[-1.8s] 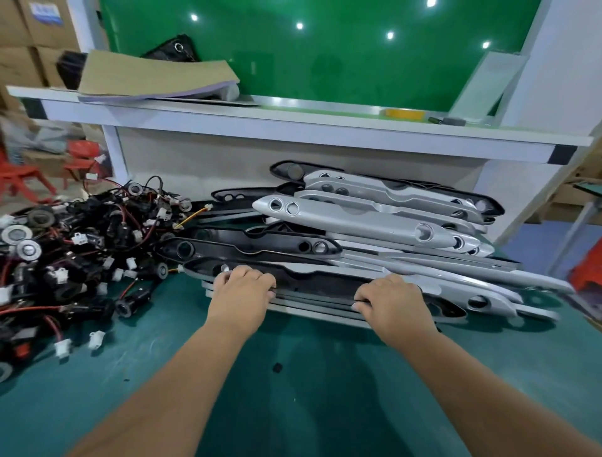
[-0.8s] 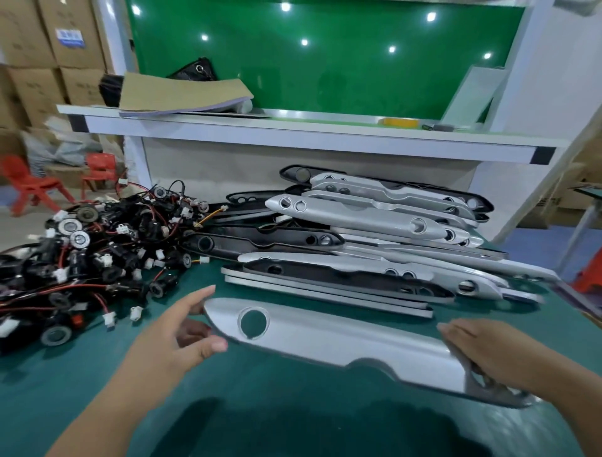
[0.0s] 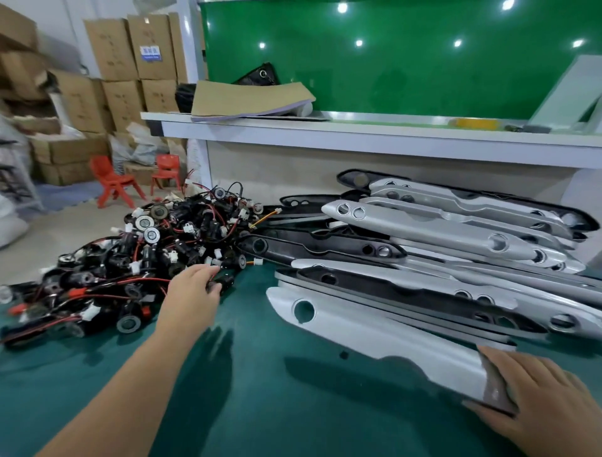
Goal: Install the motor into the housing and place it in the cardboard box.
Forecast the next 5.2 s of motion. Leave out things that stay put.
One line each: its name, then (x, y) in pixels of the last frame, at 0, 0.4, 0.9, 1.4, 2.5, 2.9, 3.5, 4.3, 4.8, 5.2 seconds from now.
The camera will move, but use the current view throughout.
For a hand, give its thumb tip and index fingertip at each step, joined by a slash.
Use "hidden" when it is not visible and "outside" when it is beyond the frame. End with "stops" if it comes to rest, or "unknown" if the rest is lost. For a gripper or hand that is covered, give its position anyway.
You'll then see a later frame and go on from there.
silver plastic housing: (400, 341) (414, 340) (430, 329) (443, 327) (457, 315) (445, 316) (450, 336) (454, 336) (459, 342) (463, 343)
black motor with red wire: (220, 279) (227, 290) (263, 295) (253, 320) (345, 269) (347, 269) (366, 291) (361, 294) (360, 300) (363, 303)
left hand: (217, 279)/(214, 263) (231, 293)/(224, 276) (251, 295)/(269, 283) (239, 318)/(258, 306) (368, 279)/(356, 265) (363, 276)/(316, 222) (361, 286)/(341, 259) (352, 290)/(342, 258) (353, 293)/(345, 265) (362, 295)/(351, 269)
right hand: (459, 384)/(485, 362) (469, 377)/(497, 364) (499, 393)/(525, 356) (510, 389)/(534, 351) (522, 375)/(560, 340) (517, 371)/(555, 337) (365, 320)/(392, 294) (368, 300)/(374, 265) (362, 299)/(374, 282) (363, 299)/(377, 285)

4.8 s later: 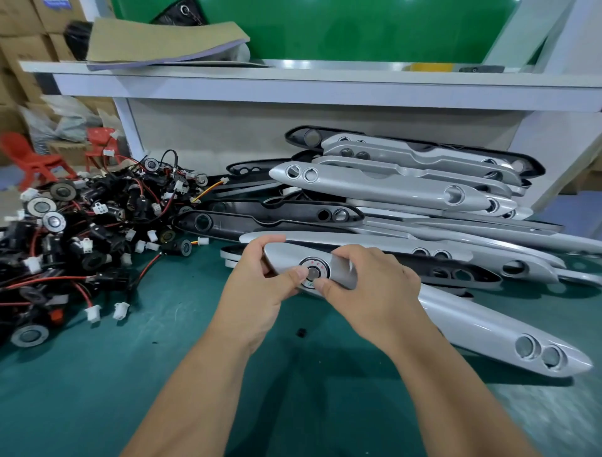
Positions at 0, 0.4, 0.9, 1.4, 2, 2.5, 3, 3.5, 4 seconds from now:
silver plastic housing: (419, 306) (422, 307) (425, 311) (429, 313) (430, 314) (433, 315) (373, 302) (375, 291) (444, 292)
black motor with red wire: (313, 272) (316, 275) (319, 281) (323, 286) (322, 287) (321, 288) (263, 291) (242, 276) (305, 267)
left hand: (304, 265)/(291, 235) (312, 267)/(297, 239) (305, 277)/(298, 252) (320, 285)/(304, 260) (322, 280)/(303, 263) (321, 289)/(299, 264) (264, 290)/(229, 264) (233, 283)/(195, 259) (289, 290)/(274, 252)
right hand: (314, 271)/(327, 250) (315, 271)/(330, 254) (313, 277)/(332, 263) (319, 278)/(327, 259) (316, 278)/(327, 261) (327, 266)/(331, 263) (447, 352)/(466, 301) (484, 366)/(507, 304) (594, 381)/(594, 306)

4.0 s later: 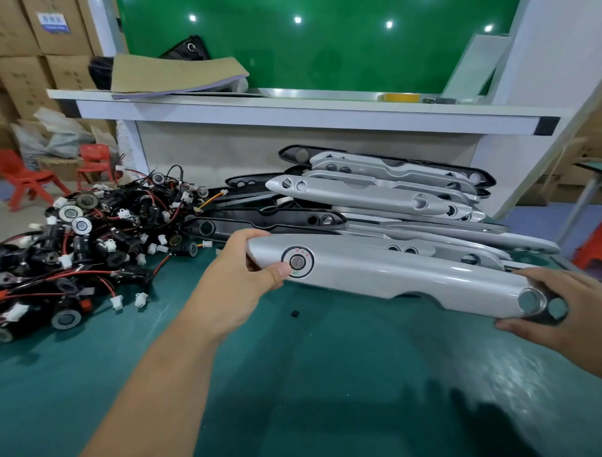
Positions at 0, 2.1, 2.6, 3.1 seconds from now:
silver plastic housing: (409, 277) hidden outside hidden
black motor with red wire: (297, 262) outside outside hidden
left hand: (285, 268)/(274, 239) outside unknown

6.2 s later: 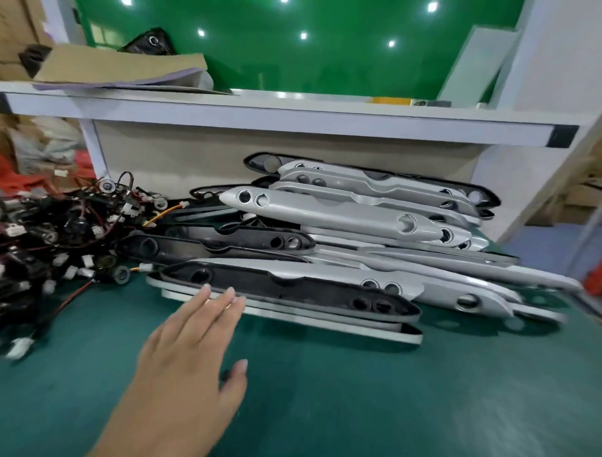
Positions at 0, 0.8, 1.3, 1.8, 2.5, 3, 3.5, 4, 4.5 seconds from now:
silver plastic housing: (287, 287) hidden hidden hidden outside (222, 376) outside (320, 411) (298, 346)

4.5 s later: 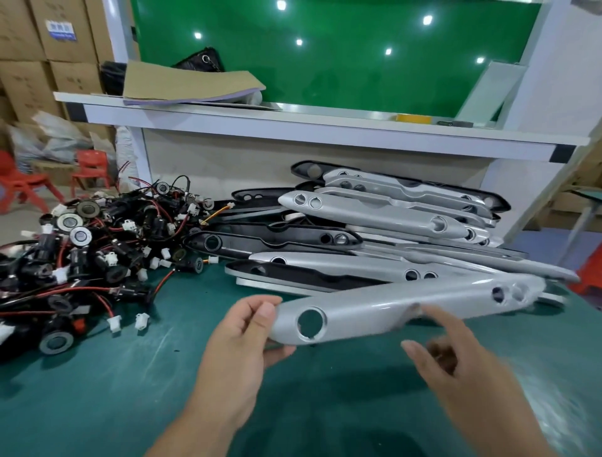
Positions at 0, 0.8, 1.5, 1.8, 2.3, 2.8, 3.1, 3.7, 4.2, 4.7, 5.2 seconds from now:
silver plastic housing: (404, 306) (389, 328) (410, 318) (407, 318) (403, 317) (404, 309) (400, 312) (397, 314) (387, 310) (378, 323) (377, 326)
black motor with red wire: (133, 295) (132, 296) (273, 320) (227, 220) (251, 239) (313, 272) (318, 293) (322, 310) (289, 284) (290, 289) (288, 284)
left hand: (267, 301)/(284, 304) (135, 296)/(125, 274) (274, 315)/(275, 293) (251, 241)/(246, 220) (279, 256)/(267, 242) (321, 290)/(301, 243) (317, 298)/(286, 245) (338, 337)/(278, 245) (301, 283)/(269, 248) (285, 274)/(279, 269) (270, 267)/(281, 267)
right hand: (402, 343)/(409, 306) (432, 367)/(461, 335) (445, 351)/(472, 317) (444, 353)/(469, 318) (442, 362)/(471, 329) (449, 354)/(473, 317) (445, 355)/(472, 317) (441, 363)/(466, 323) (445, 353)/(469, 319) (364, 348)/(374, 296) (286, 291)/(289, 264)

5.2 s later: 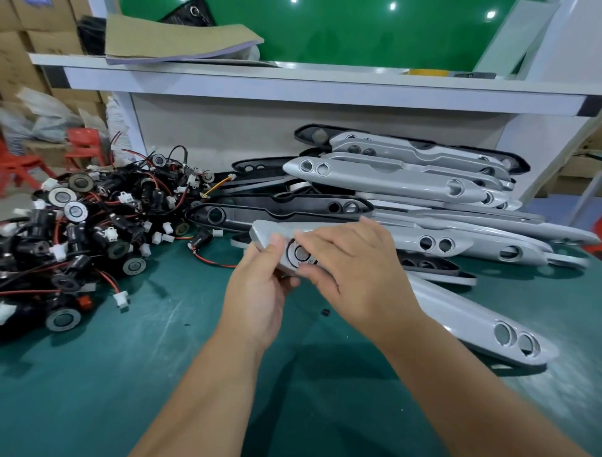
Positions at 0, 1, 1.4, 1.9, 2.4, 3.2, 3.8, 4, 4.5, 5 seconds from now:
silver plastic housing: (400, 292) (415, 296) (417, 300) (422, 303) (426, 309) (422, 300) (426, 301) (427, 303) (431, 302) (434, 308)
black motor with red wire: (301, 253) (313, 264) (313, 265) (316, 269) (314, 268) (321, 283) (324, 287) (325, 288) (329, 285) (330, 291)
left hand: (281, 235)/(293, 235) (305, 259)/(302, 248) (307, 260)/(302, 251) (309, 268)/(308, 250) (300, 257)/(300, 252) (315, 291)/(301, 265) (316, 294)/(303, 273) (315, 290)/(304, 273) (321, 286)/(306, 272) (321, 288)/(308, 276)
right hand: (300, 259)/(301, 231) (312, 251)/(339, 271) (311, 250)/(349, 268) (314, 252)/(337, 272) (316, 250)/(329, 267) (317, 267)/(324, 267) (307, 301)/(325, 270) (308, 298)/(325, 269) (315, 294)/(335, 271) (315, 301)/(341, 283)

